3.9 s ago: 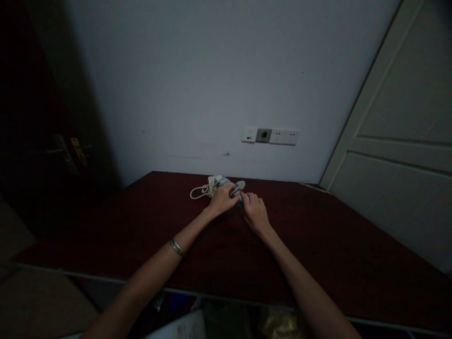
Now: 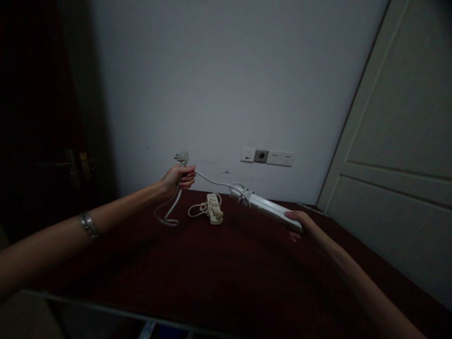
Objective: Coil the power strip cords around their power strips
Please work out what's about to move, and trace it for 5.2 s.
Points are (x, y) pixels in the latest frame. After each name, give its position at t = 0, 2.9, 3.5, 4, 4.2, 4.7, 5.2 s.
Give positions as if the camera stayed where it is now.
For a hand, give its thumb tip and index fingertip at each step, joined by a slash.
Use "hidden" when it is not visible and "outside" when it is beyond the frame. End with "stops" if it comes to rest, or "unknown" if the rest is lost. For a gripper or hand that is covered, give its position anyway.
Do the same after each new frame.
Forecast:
white power strip with blue sockets and cord: (273, 210) (279, 242) (269, 250) stops
left hand: (197, 168)/(187, 177) (135, 97)/(141, 103) (221, 171)/(217, 179) (237, 188)/(231, 197) (246, 184)/(242, 197) (245, 167)/(248, 179) (238, 155)/(241, 168)
right hand: (284, 213)/(283, 226) (294, 253)/(289, 242) (284, 263)/(277, 250) (275, 253)/(274, 229) (249, 224)/(248, 201) (216, 205)/(224, 197) (224, 215)/(219, 206)

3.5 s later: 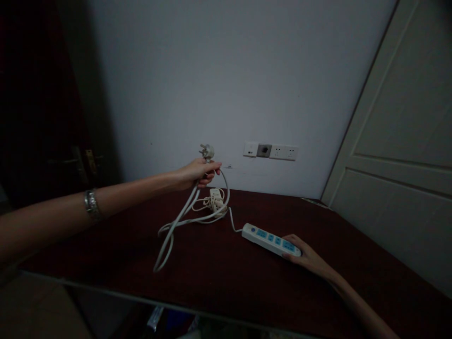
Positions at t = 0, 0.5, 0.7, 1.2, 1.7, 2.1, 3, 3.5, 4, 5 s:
left hand: (223, 164)/(218, 173) (239, 181)/(232, 190) (247, 177)/(244, 189) (247, 160)/(249, 172) (239, 148)/(243, 161) (235, 157)/(238, 164) (223, 212)/(232, 212) (251, 202)/(248, 207) (258, 233)/(255, 236) (251, 230)/(255, 235)
right hand: (285, 254)/(279, 242) (277, 245)/(277, 221) (251, 216)/(250, 194) (218, 197)/(226, 190) (226, 208)/(221, 199) (228, 195)/(230, 202) (263, 153)/(262, 173) (263, 161)/(251, 161) (261, 157)/(261, 161) (243, 201)/(245, 203)

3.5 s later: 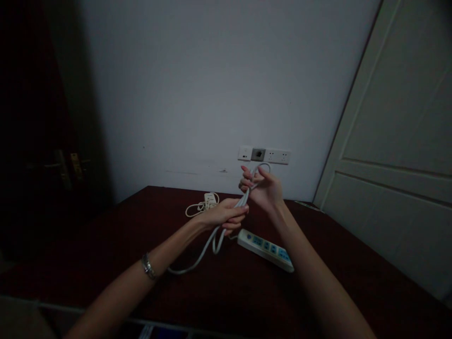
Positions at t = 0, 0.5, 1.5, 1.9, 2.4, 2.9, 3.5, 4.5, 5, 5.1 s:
left hand: (248, 209)/(245, 214) (256, 241)/(252, 244) (248, 238)/(252, 242) (244, 212)/(245, 212) (232, 196)/(233, 200) (230, 202)/(229, 200) (230, 200)/(231, 207) (235, 206)/(234, 210) (235, 212)/(232, 211) (234, 212)/(232, 211)
right hand: (259, 167)/(247, 167) (257, 162)/(257, 166) (240, 207)/(242, 210) (254, 193)/(254, 195) (243, 206)/(239, 197) (240, 204)/(235, 194) (244, 206)/(235, 202) (240, 211)/(242, 211) (237, 214)/(240, 213) (237, 214)/(240, 212)

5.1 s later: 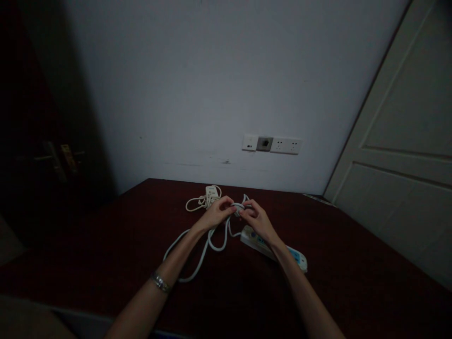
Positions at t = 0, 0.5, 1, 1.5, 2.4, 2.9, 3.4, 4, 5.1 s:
left hand: (236, 209)/(234, 208) (235, 207)/(234, 207) (234, 206)/(230, 207) (236, 211)/(235, 208) (236, 219)/(239, 217) (240, 209)/(238, 203) (231, 199)/(216, 185) (238, 214)/(238, 204) (232, 202)/(234, 200)
right hand: (240, 211)/(243, 209) (238, 211)/(241, 208) (236, 215)/(237, 210) (242, 210)/(243, 209) (241, 217)/(241, 221) (242, 200)/(238, 196) (234, 197)/(237, 191) (229, 208)/(234, 201) (242, 182)/(239, 186)

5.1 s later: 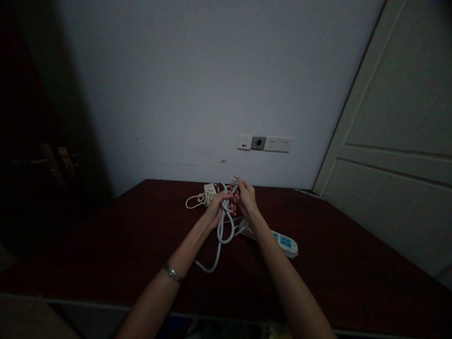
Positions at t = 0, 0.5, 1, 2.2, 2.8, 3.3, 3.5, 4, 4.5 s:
left hand: (231, 196)/(232, 194) (240, 197)/(235, 200) (246, 202)/(244, 194) (185, 198)/(182, 202) (212, 147)/(212, 153) (225, 153)/(225, 154) (233, 157)/(237, 155) (225, 180)/(226, 177) (216, 200)/(220, 198)
right hand: (239, 178)/(236, 182) (241, 171)/(241, 174) (247, 163)/(243, 162) (289, 192)/(283, 192) (239, 188)/(236, 189) unknown

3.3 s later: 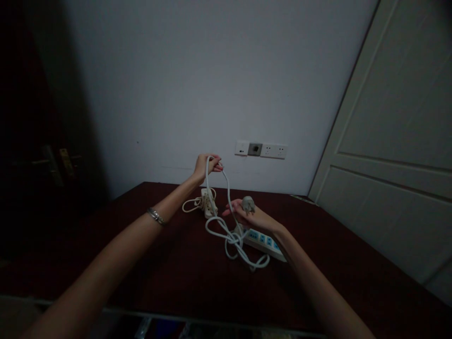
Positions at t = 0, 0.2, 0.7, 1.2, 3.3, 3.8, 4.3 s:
white power strip with blue sockets and cord: (263, 243) (260, 242) (262, 241) (261, 242) (258, 241) (256, 241) (252, 236)
left hand: (221, 159)/(222, 160) (229, 163)/(233, 160) (221, 184)/(223, 182) (212, 204)/(216, 202) (247, 227)/(242, 223) (243, 214)/(238, 213) (230, 209)/(230, 207)

